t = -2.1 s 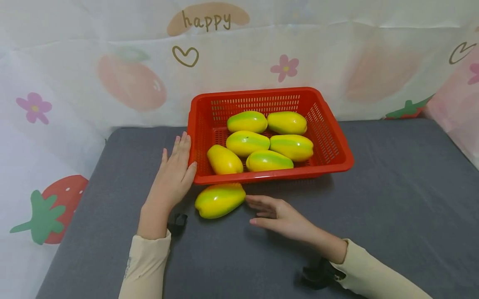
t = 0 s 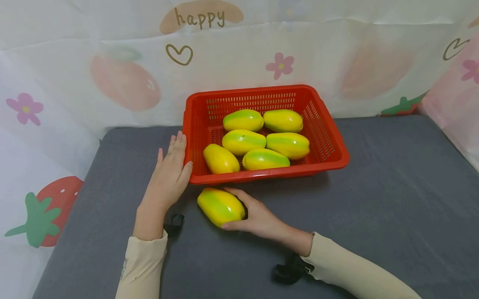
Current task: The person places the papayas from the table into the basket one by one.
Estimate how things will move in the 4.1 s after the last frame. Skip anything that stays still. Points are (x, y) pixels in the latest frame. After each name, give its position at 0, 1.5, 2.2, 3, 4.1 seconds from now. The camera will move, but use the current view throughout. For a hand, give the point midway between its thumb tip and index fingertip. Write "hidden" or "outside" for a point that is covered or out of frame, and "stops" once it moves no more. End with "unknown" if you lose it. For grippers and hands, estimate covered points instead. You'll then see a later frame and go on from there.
yellow-green papaya: (222, 208) (262, 182) (297, 142) (296, 126) (279, 119)
right hand: (223, 201) (263, 181) (294, 142) (292, 126) (275, 118)

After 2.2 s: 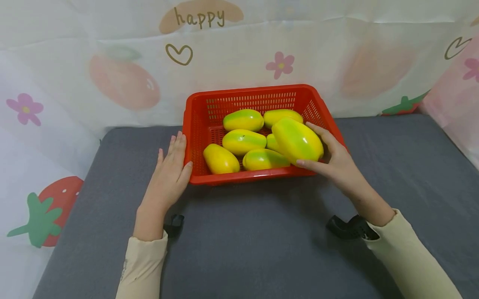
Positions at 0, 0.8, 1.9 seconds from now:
yellow-green papaya: (297, 142) (296, 126) (279, 119)
right hand: (294, 142) (292, 126) (275, 118)

